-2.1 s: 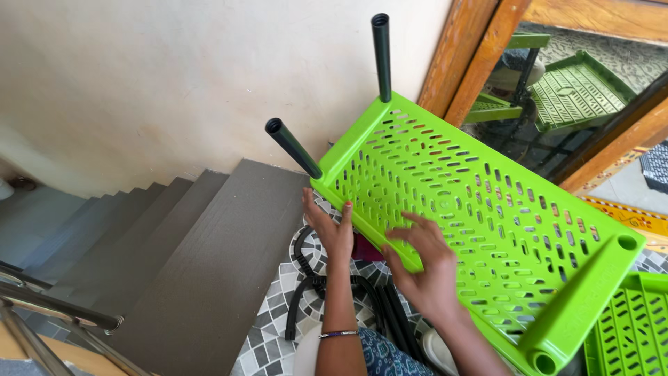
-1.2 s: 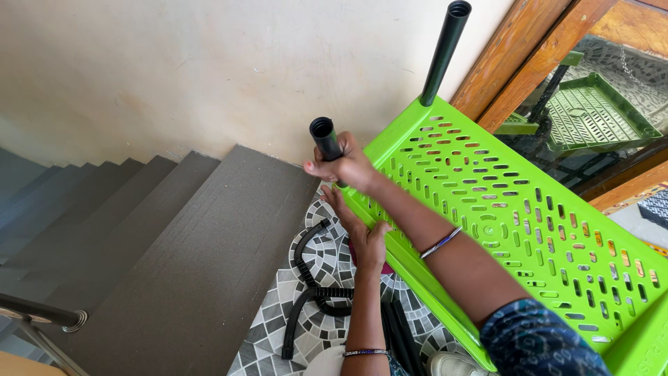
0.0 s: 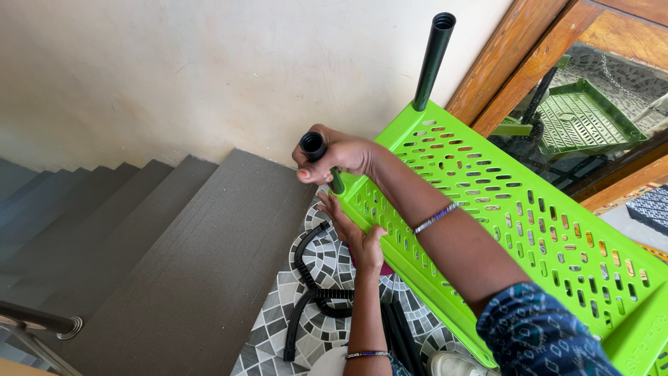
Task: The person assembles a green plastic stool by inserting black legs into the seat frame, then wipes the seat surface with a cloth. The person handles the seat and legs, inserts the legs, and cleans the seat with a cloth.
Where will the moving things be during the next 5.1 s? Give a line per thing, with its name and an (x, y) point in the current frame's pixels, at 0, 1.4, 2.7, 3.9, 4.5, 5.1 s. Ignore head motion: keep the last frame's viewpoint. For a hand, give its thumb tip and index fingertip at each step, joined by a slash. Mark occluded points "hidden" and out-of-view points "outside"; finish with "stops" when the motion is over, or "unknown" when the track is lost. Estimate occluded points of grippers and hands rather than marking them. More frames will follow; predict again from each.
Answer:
black tube leg: (322, 159) (310, 145) (308, 153) (319, 155) (355, 207) (399, 337)
left hand: (382, 228)/(329, 194) (378, 222)/(344, 195) (374, 224)/(332, 200) (387, 224)/(335, 197) (384, 223)/(334, 200) (393, 239)/(343, 205)
right hand: (298, 178)/(321, 172) (277, 162)/(316, 144) (291, 154)/(292, 157) (295, 154)/(304, 165) (348, 221)/(342, 203) (402, 362)/(407, 330)

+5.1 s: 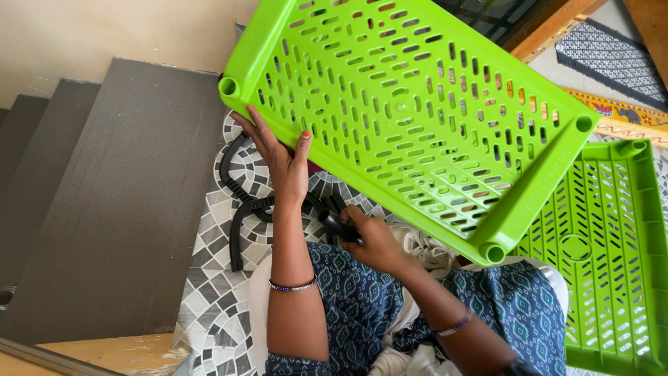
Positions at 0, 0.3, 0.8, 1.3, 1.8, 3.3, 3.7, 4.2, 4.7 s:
green perforated plastic tray: (403, 107) (388, 108) (387, 111) (398, 110) (399, 113) (410, 133) stops
left hand: (309, 132)/(247, 105) (316, 142)/(260, 115) (314, 139)/(266, 109) (336, 108)/(298, 67) (328, 103)/(300, 57) (275, 103)/(263, 52) (273, 108)/(257, 40) (267, 108)/(258, 44) (286, 121)/(268, 60)
right hand: (344, 246)/(345, 218) (342, 233)/(350, 212) (358, 240)/(362, 229) (327, 116)/(335, 99) outside outside outside outside outside

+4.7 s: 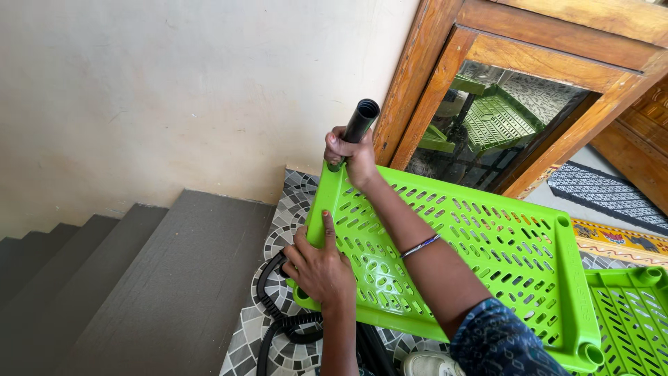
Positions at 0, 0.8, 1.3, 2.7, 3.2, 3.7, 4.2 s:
green perforated plastic tray: (440, 256) (437, 239) (429, 214) (412, 211) (412, 211) (426, 217) (425, 202)
black tube leg: (353, 134) (395, 208) (464, 275) (411, 356) hidden hidden hidden
black tube leg: hidden hidden hidden (482, 307) (482, 307) (474, 331) (500, 316)
left hand: (335, 251)/(327, 209) (335, 258)/(337, 223) (334, 271)/(342, 240) (336, 323)/(337, 319) (447, 339)/(454, 325) (539, 321)/(548, 299) (531, 266)/(544, 266)
right hand: (325, 136)/(337, 151) (390, 225)/(385, 206) (449, 280)/(446, 256) (406, 374)/(400, 357) (504, 307)/(520, 293) (483, 312)/(487, 293) (491, 305)/(507, 324)

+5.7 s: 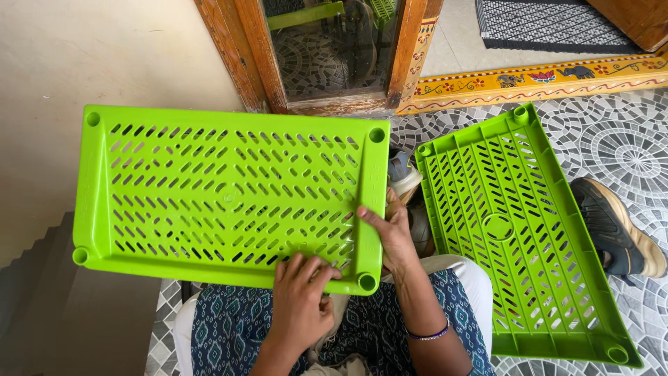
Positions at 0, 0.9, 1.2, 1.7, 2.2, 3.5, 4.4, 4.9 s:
green perforated plastic tray: (230, 196) (189, 286) (187, 298) (215, 308) (194, 311) (283, 259) (270, 205) (258, 155)
green perforated tray with wheels: hidden (248, 189) (252, 200) (274, 186) (267, 214) (257, 241) stops
black tube leg: hidden (351, 192) (363, 211) (412, 165) (380, 179) (336, 131) stops
black tube leg: hidden (85, 202) (85, 202) (85, 202) (85, 202) hidden hidden outside
left hand: (317, 300)/(330, 281) (370, 231)/(334, 229) (387, 270)/(350, 267) (425, 345)/(391, 329) (385, 316)/(347, 313) (129, 281)/(114, 282) (113, 248)/(116, 229) (106, 297)/(97, 288)
right hand: (360, 209)/(366, 191) (365, 227)/(368, 210) (335, 246)/(348, 231) (393, 155)/(398, 174) (352, 180)/(363, 169) (372, 205)/(366, 175) (250, 272)/(238, 267) (282, 224)/(279, 219)

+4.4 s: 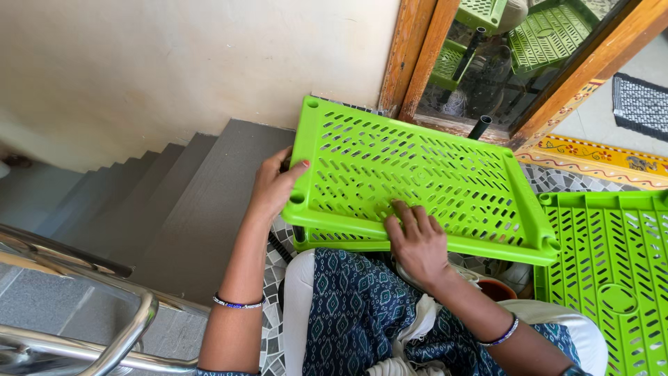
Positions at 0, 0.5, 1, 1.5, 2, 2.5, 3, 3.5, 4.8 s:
green perforated plastic tray: (412, 183) (450, 134) (531, 182) (540, 223) (584, 258) outside outside (660, 309) (660, 304)
black tube leg: hidden (320, 92) (417, 116) (414, 204) (436, 261) (444, 245) (502, 246) (551, 285) (591, 268)
left hand: (307, 163)/(304, 150) (282, 200)/(270, 190) (411, 170)/(380, 131) (440, 190)/(423, 205) (422, 221)/(431, 253) (458, 227)/(441, 212) (504, 209)/(524, 220) (553, 253)/(557, 263) (559, 371)/(569, 358)
right hand: (400, 230)/(396, 221) (510, 196)/(517, 190) (655, 277)/(667, 273) outside outside outside outside outside (579, 297)/(595, 279)

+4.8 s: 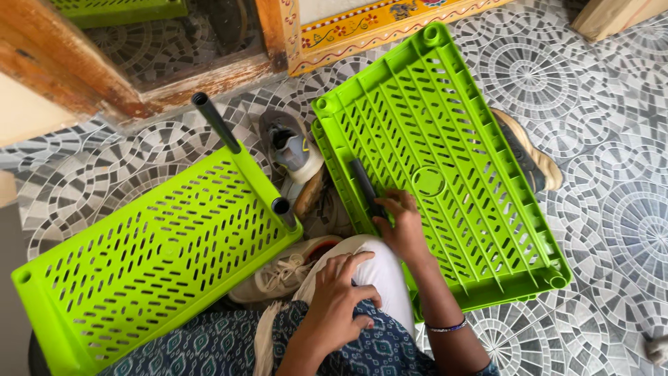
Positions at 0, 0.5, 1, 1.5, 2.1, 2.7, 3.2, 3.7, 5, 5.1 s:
black tube leg: (285, 213) (285, 213) (294, 196) (280, 210) (276, 209) (276, 213) (262, 211) (273, 210) (277, 231) (290, 235)
black tube leg: (367, 191) (367, 212) stops
left hand: (372, 325)/(372, 308) (378, 228)/(378, 209) (238, 287)/(224, 257) (231, 273)/(237, 244) (234, 271)/(241, 244) (234, 270)/(241, 244) (235, 271)/(242, 243) (236, 268)/(240, 242) (239, 280)/(239, 242) (240, 282)/(239, 241)
right hand: (376, 221)/(376, 197) (388, 228)/(391, 207) (273, 197)/(278, 193) (255, 197)/(265, 209) (259, 227)/(273, 219) (256, 189)/(261, 200) (251, 225)/(261, 214) (255, 196)/(262, 199) (274, 243)/(261, 238) (279, 253)/(261, 245)

